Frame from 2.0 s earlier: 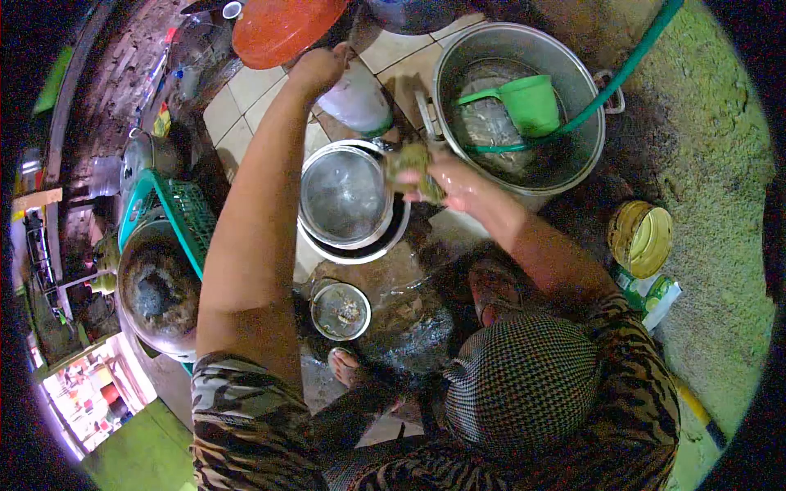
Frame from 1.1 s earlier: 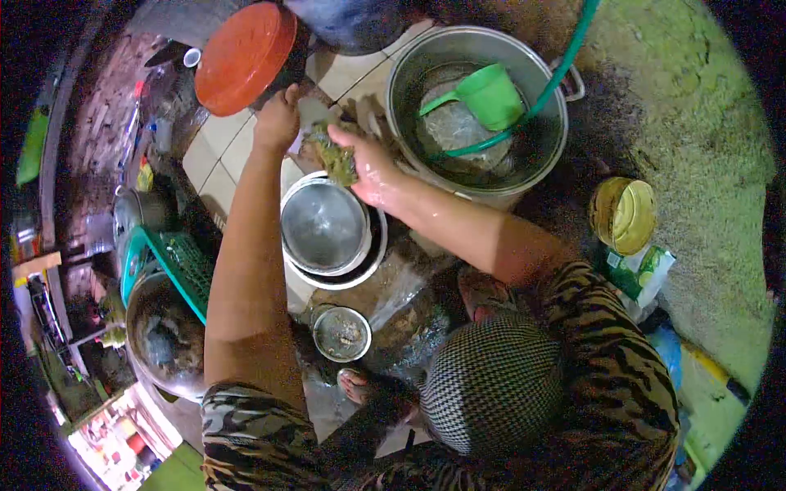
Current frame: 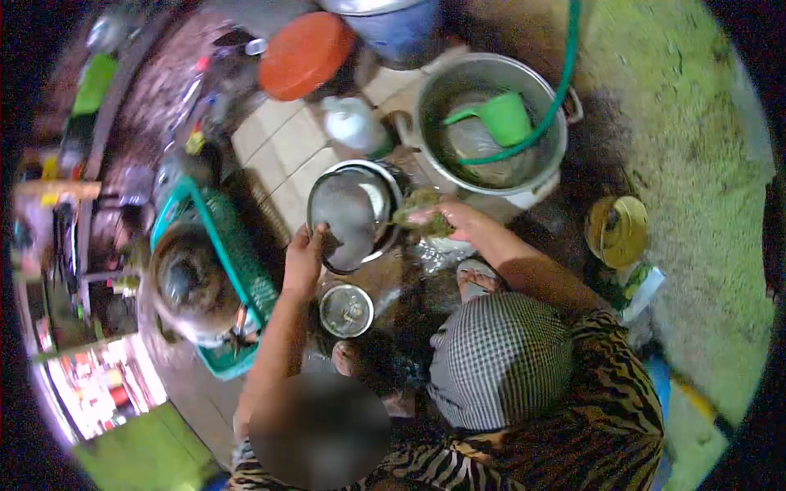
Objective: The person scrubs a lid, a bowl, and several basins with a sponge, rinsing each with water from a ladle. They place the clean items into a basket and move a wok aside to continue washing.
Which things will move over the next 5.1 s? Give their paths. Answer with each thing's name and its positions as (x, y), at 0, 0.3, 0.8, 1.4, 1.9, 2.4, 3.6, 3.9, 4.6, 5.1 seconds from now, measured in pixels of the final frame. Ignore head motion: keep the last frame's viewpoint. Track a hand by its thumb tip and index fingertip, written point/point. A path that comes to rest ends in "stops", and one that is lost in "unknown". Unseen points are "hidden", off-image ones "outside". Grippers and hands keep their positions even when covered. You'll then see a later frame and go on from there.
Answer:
olive-green scrubbing sponge: (424, 212) (345, 213) (215, 271) (203, 244) (209, 247) (261, 152) (241, 165) (243, 187) (255, 262) (290, 200)
shallow round metal lid: (343, 221) (264, 271) (245, 271) (264, 269) (241, 229) (249, 206) (289, 236) (267, 220) (263, 213) (271, 222)
left hand: (321, 225)/(325, 229) (201, 278)/(227, 259) (189, 271)/(220, 252) (209, 254)/(236, 242) (194, 250)/(216, 227) (196, 247)/(221, 220) (261, 273)/(254, 247) (221, 251)/(241, 227) (211, 249)/(232, 230) (255, 233)/(269, 232)
right hand: (414, 208)/(406, 207) (312, 210)/(315, 205) (208, 269)/(206, 255) (197, 245)/(202, 225) (203, 256)/(210, 237) (233, 146)/(271, 135) (231, 169)/(238, 147) (228, 178)/(238, 155) (255, 274)/(246, 250) (269, 206)/(269, 183)

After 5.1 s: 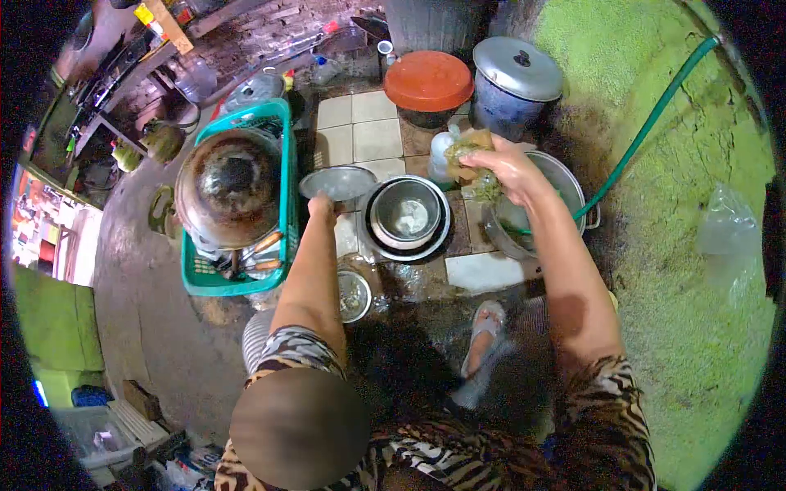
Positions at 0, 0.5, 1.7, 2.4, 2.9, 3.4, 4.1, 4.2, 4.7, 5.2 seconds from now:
olive-green scrubbing sponge: (474, 164) (505, 161) (436, 148) (422, 140) (460, 119) (414, 139) (421, 148) (407, 150) (411, 159) (377, 198)
shallow round metal lid: (338, 184) (326, 205) stops
deep aluminium bowl: (407, 211) (409, 207) (382, 215) (384, 204) (390, 145) (391, 180) (428, 162) (430, 167) (401, 164) (402, 164)
left hand: (323, 184)/(332, 191) (425, 246)/(415, 240) (344, 152)/(365, 162) (389, 158)/(393, 170) (346, 148)/(369, 138) (344, 138)/(368, 179) (399, 201)/(393, 180) (400, 207)/(395, 183) (364, 189)/(348, 155) (363, 180)/(354, 167)
right hand: (465, 158)/(460, 147) (498, 141)/(496, 143) (424, 148)/(430, 141) (415, 133)/(419, 136) (448, 123)/(449, 113) (411, 156)/(417, 137) (425, 146)/(425, 137) (405, 167)/(405, 157) (397, 177)/(399, 165) (386, 219)/(380, 198)

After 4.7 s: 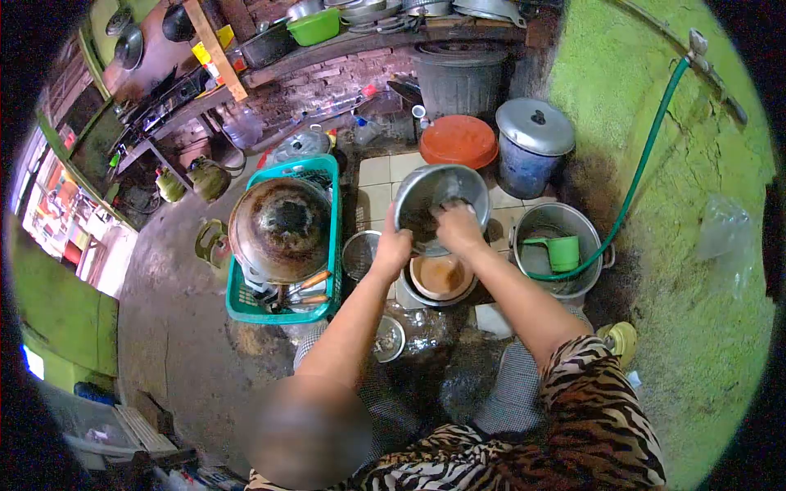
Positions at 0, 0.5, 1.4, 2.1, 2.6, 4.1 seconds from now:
olive-green scrubbing sponge: (447, 210) (418, 242) (431, 238) (445, 234) (430, 255) (499, 212)
deep aluminium bowl: (442, 209) (443, 211) (452, 216) (448, 226) (458, 232) (491, 319)
left hand: (409, 233)/(395, 206) (407, 227)/(399, 217) (416, 227)/(408, 221) (413, 225)/(403, 217) (421, 234)/(414, 238) (493, 183)/(482, 188)
right hand: (436, 224)/(437, 215) (426, 260)/(421, 242) (432, 255)/(433, 243) (450, 255)/(448, 248) (425, 270)/(425, 258) (504, 204)/(495, 205)

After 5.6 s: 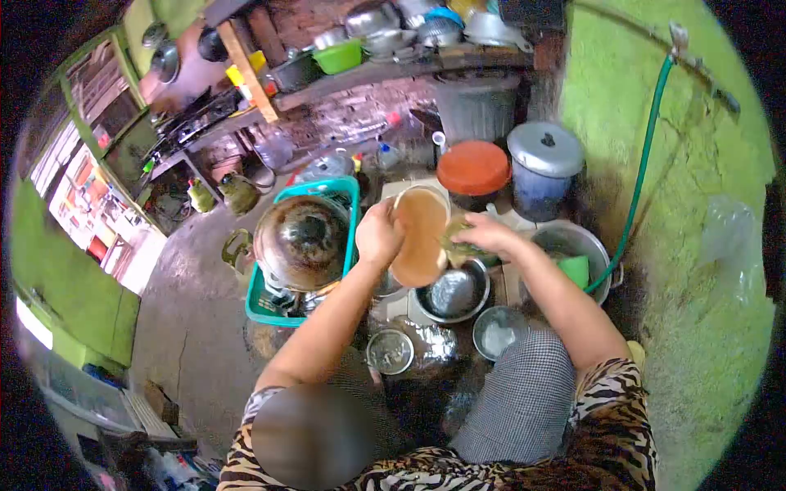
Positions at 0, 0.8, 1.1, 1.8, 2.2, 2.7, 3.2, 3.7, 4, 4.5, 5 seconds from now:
olive-green scrubbing sponge: (462, 242) (408, 271) (404, 272) (416, 261) (413, 287) (406, 265) (420, 248) (414, 276) (422, 222) (456, 212) (418, 258)
stained cream plastic basin: (420, 236) (410, 236) (417, 244) (424, 235) (432, 246) (414, 225) (431, 238) (423, 243) (421, 253) (443, 262) (432, 239)
left hand: (398, 218)/(393, 198) (376, 227)/(375, 212) (384, 228)/(383, 218) (394, 230)/(393, 212) (406, 237)/(405, 218) (382, 224)/(378, 212) (398, 235)/(398, 217) (392, 232)/(395, 219) (398, 232)/(394, 224) (422, 242)/(418, 229) (399, 226)/(396, 216)
right hand: (450, 238)/(451, 236) (403, 247)/(401, 239) (389, 281)/(391, 272) (418, 282)/(415, 262) (414, 292)/(408, 275) (411, 279)/(406, 262) (419, 258)/(419, 245) (401, 270)/(403, 265) (421, 214)/(420, 212) (454, 205)/(458, 207) (423, 266)/(425, 262)

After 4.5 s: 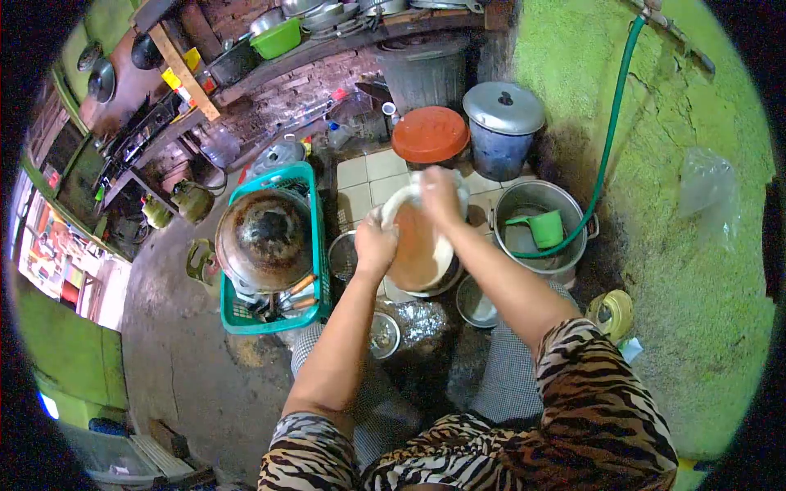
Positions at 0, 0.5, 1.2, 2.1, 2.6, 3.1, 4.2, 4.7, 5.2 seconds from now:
olive-green scrubbing sponge: (424, 184) (391, 239) (427, 227) (445, 191) (432, 205) (418, 219) (486, 183) (513, 181) (495, 192)
stained cream plastic basin: (418, 239) (400, 217) (412, 242) (427, 256) (413, 245) (393, 223) (470, 287) (494, 276) (494, 276)
dark stainless steel basin: (443, 277) (443, 277) (443, 277) (443, 277) (443, 277) (443, 277) (443, 277) (443, 277) (412, 241)
left hand: (394, 223)/(386, 209) (366, 209)/(361, 198) (393, 225)/(390, 216) (407, 221)/(400, 231) (399, 223)/(394, 226) (364, 211)/(375, 203) (477, 292)/(471, 284) (423, 281)/(421, 286) (414, 240)/(410, 235)
right hand: (421, 178)/(425, 179) (397, 246)/(398, 241) (422, 239)/(424, 235) (432, 195)/(440, 190) (405, 205)/(409, 203) (413, 195)/(414, 186) (479, 156)/(473, 167) (504, 158)/(503, 170) (489, 187)/(498, 189)

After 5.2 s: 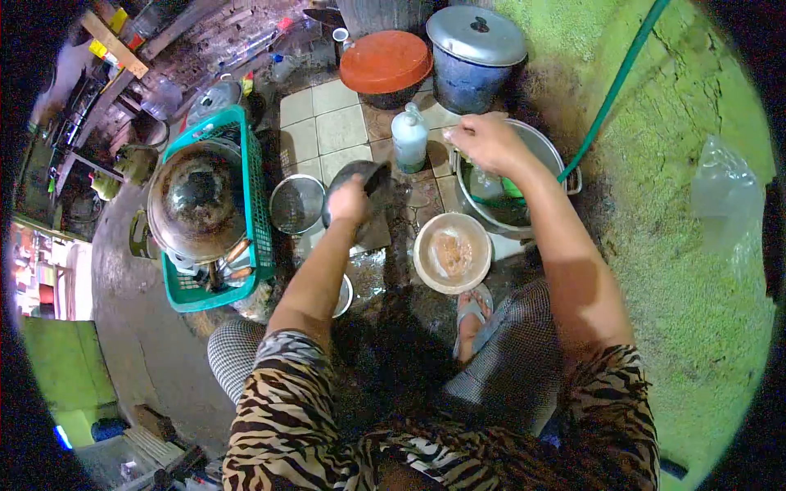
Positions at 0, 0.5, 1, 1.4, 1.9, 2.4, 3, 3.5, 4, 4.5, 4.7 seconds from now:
olive-green scrubbing sponge: (459, 140) (490, 263) (415, 232) (379, 325) (409, 278) (368, 299) (379, 304) (373, 302) hidden hidden hidden
stained cream plastic basin: (452, 253) (452, 261) (357, 194) stops
dark stainless steel basin: (355, 194) (306, 215) (338, 276) (387, 277) (391, 274) (395, 264) (396, 263) (399, 254) (392, 260) (401, 253) (402, 254)
left hand: (359, 190)/(354, 184) (296, 210)/(291, 198) (304, 268)/(298, 254) (361, 270)/(358, 258) (363, 257)/(361, 249) (371, 250)/(364, 242) (383, 290)/(361, 272) (377, 243)/(382, 222) (388, 275)/(368, 250) (391, 230)/(393, 214) (395, 232)/(398, 217)
right hand: (451, 133)/(464, 135) (474, 255)/(473, 258) (415, 213)/(414, 223) (369, 313)/(365, 312) (403, 285)/(404, 278) (367, 265)/(364, 260) (382, 295)/(384, 289) (390, 290)/(388, 281) (372, 288)/(369, 282) (393, 266)/(384, 262) (400, 240)/(392, 243)

